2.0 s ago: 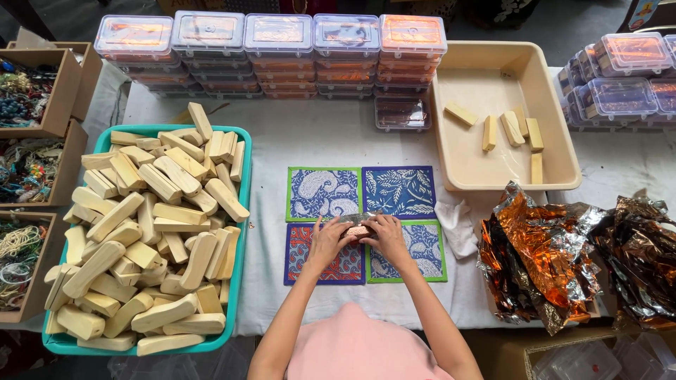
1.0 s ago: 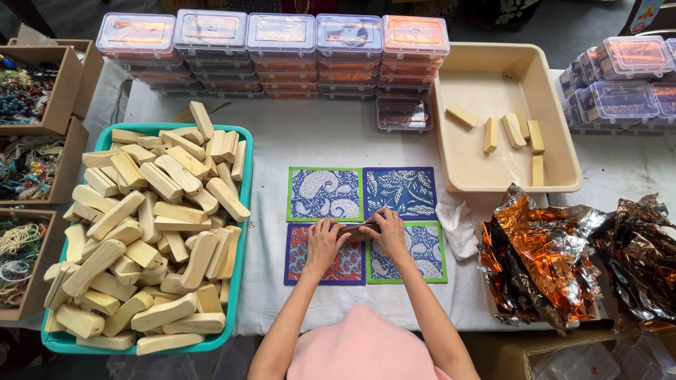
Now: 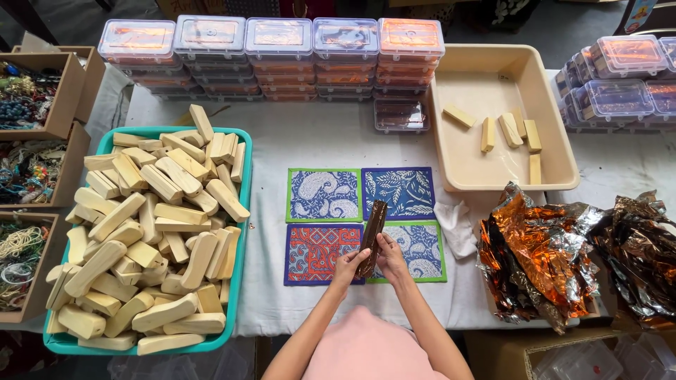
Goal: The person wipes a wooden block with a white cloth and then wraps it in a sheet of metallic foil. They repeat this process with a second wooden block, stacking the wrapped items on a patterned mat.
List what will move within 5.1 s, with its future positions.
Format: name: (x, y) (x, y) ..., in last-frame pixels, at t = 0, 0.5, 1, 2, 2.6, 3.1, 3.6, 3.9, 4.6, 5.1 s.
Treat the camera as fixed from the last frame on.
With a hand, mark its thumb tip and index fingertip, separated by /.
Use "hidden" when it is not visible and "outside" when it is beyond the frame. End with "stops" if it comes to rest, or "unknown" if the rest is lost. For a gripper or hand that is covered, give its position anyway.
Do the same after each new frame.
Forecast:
copper foil-wrapped block: (371, 240) (370, 238) (366, 244) (350, 246) (301, 167) (300, 169) (296, 174) stops
white cloth: (456, 227) (456, 227) (456, 227) (456, 227) (456, 227) (456, 227) (456, 227) (456, 227) (379, 241) (370, 248)
left hand: (367, 251)/(371, 256) (366, 255)/(352, 241) (344, 245)/(355, 248) (338, 248)/(349, 256) (297, 173)/(290, 173) (293, 174)/(287, 172) (324, 211)/(319, 211) (355, 264)/(353, 251) (356, 257)/(352, 241) (371, 255)/(371, 235)
right hand: (379, 234)/(373, 232) (378, 238)/(378, 234) (377, 240)/(370, 233) (365, 249)/(359, 238) (369, 241)/(365, 232) (372, 240)/(367, 233) (374, 242)/(370, 235) (407, 237)/(415, 225) (400, 233)/(401, 222) (399, 245)/(402, 230)

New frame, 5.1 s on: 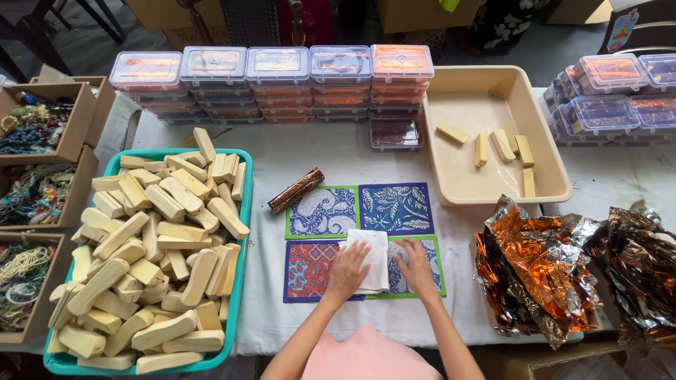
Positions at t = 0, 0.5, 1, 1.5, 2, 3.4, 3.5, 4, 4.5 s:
white cloth: (368, 259) (367, 257) (367, 257) (367, 257) (367, 257) (361, 253) (359, 252) (314, 272) (378, 250)
pale wooden block: (528, 182) (528, 182) (528, 182) (524, 167) (460, 111) (380, 250) (381, 247) (361, 253) (362, 248)
pale wooden block: (451, 133) (451, 133) (451, 133) (451, 133) (451, 133) (378, 253) (379, 252) (369, 244) (369, 244)
left hand: (368, 265)/(367, 246) (386, 282)/(377, 247) (375, 267)/(373, 244) (376, 264)/(375, 242) (378, 263)/(376, 241) (380, 281)/(376, 275) (374, 272)/(370, 271) (298, 269)/(301, 275) (392, 280)/(389, 262)
right hand: (395, 254)/(398, 239) (463, 184)/(469, 170) (518, 180)/(537, 169) (515, 167)/(535, 167) (464, 110)/(465, 108) (372, 261)/(383, 241) (372, 257)/(385, 239) (363, 258)/(371, 233) (398, 245)/(378, 240)

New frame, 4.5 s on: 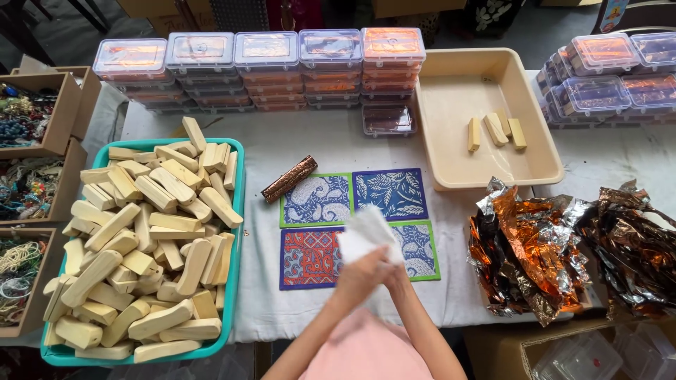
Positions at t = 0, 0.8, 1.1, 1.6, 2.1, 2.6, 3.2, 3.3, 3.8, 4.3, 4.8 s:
white cloth: (369, 237) (403, 241) (384, 240) (354, 248) (384, 240) (362, 245) (383, 246) (387, 244) (362, 250) (392, 249) (391, 242)
pale wooden block: (353, 235) (353, 225) (371, 249) (352, 224) (376, 247) (359, 226) (380, 253) (388, 255) (362, 225) (390, 241) (390, 259)
pale wooden block: (355, 227) (341, 223) stops
left hand: (382, 265)/(379, 248) (350, 243)/(343, 233) (371, 258)/(367, 246) (353, 250)/(331, 225) (362, 251)/(363, 237) (361, 254)/(339, 226) (367, 256)/(371, 249) (378, 270)/(379, 260) (363, 254)/(336, 223) (374, 256)/(376, 252) (383, 275)/(382, 267)
right hand: (389, 232)/(369, 227) (416, 227)/(400, 218) (387, 224)/(381, 220) (359, 232)/(352, 226) (395, 225)/(384, 227) (370, 229)/(360, 227) (395, 227)/(383, 232) (405, 227)/(390, 230) (372, 232)/(357, 235) (405, 228)/(387, 230) (408, 225)/(392, 227)

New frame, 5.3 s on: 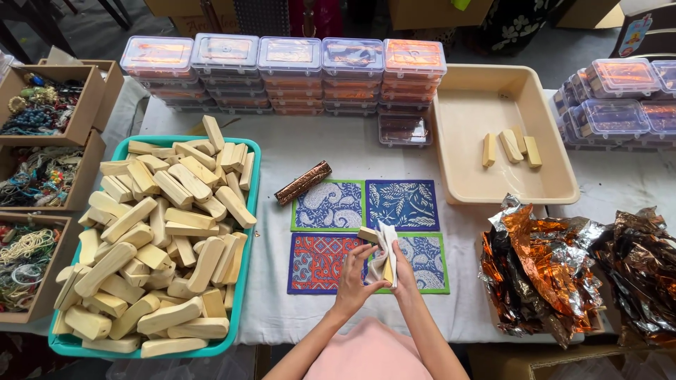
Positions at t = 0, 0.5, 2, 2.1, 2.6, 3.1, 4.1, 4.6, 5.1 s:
white cloth: (384, 253) (369, 260) (393, 251) (394, 246) (368, 253) (390, 250) (368, 255) (394, 256) (396, 249)
pale wooden block: (388, 268) (356, 241) (386, 258) (391, 265) (363, 256) (378, 257) (359, 255) (389, 262) (395, 267)
left hand: (391, 286)/(374, 246) (373, 266)/(342, 227) (374, 262)/(373, 250) (385, 277)/(381, 258) (378, 272)/(355, 235) (363, 255)/(364, 242) (375, 270)/(345, 226) (382, 266)/(376, 241) (386, 275)/(390, 262)
right hand: (396, 240)/(381, 240) (373, 246)/(365, 243) (404, 242)/(396, 239) (403, 243)/(398, 239) (374, 249)/(367, 240) (399, 244)/(392, 243) (374, 250)/(366, 248) (413, 245)/(397, 246) (417, 244)/(402, 245)

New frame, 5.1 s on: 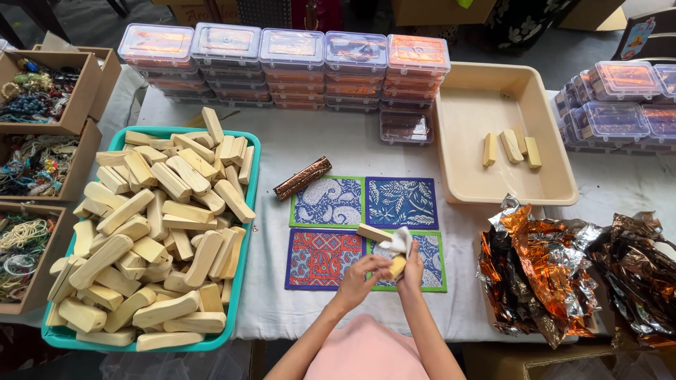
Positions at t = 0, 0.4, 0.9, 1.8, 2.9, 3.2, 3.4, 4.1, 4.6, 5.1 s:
white cloth: (395, 247) (380, 244) (369, 240) (364, 235) (370, 243) (389, 241) (400, 235) (377, 243) (388, 241) (379, 242)
pale wooden block: (397, 266) (384, 251) (363, 242) (353, 258) stops
pale wooden block: (373, 233) (373, 233) (373, 233) (353, 241) (360, 227) (378, 242) (395, 262) (365, 237) (391, 260) (371, 240)
left hand: (386, 273)/(390, 260) (381, 271)/(366, 237) (360, 258)/(353, 238) (356, 244)/(351, 232) (366, 254)/(351, 219) (369, 246)/(367, 229) (386, 268)/(386, 251) (367, 248)/(354, 220) (387, 275)/(378, 244) (367, 249)/(355, 226)
right hand: (417, 242)/(401, 242) (393, 241)/(380, 240) (372, 248)/(372, 238) (370, 242)/(370, 242) (369, 237)/(364, 233) (395, 234)/(389, 234) (406, 235)/(398, 230) (381, 239)/(375, 238) (396, 236)/(383, 233) (383, 237)/(376, 238)

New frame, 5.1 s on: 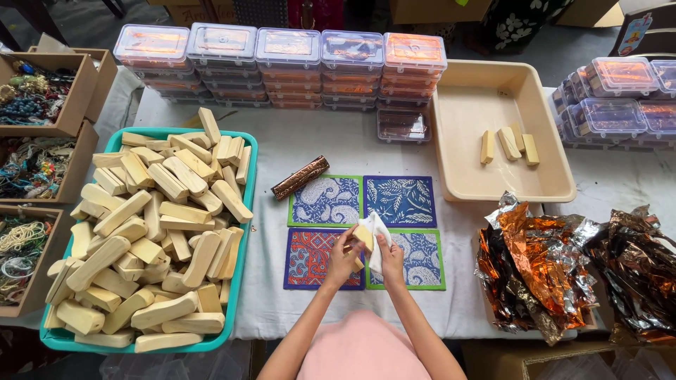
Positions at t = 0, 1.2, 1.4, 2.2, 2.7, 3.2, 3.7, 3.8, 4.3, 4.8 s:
white cloth: (377, 240) (460, 216) (460, 222) stops
pale wooden block: (356, 262) (356, 262) (356, 262) (347, 248) (337, 254) (335, 253) (360, 243) (359, 243) (361, 234) (360, 242)
pale wooden block: (364, 236) (351, 245) (351, 248) (378, 238) (379, 240) (386, 239) (370, 238) (370, 239) (370, 236) (364, 249)
left hand: (366, 247)/(354, 225) (341, 249)/(335, 238) (342, 250)/(336, 240) (358, 260)/(341, 238) (339, 261)/(342, 250) (342, 257)/(330, 240) (361, 249)/(353, 234) (363, 248)/(356, 234) (366, 245)/(355, 226) (358, 254)/(361, 228)
right hand: (381, 235)/(374, 236) (439, 222)/(463, 218) (432, 225)/(452, 222) (381, 249)/(384, 231) (382, 250)/(385, 234) (385, 246)/(392, 233) (369, 248)/(371, 235) (369, 249)/(371, 236) (368, 251)/(371, 237) (366, 254)/(365, 234)

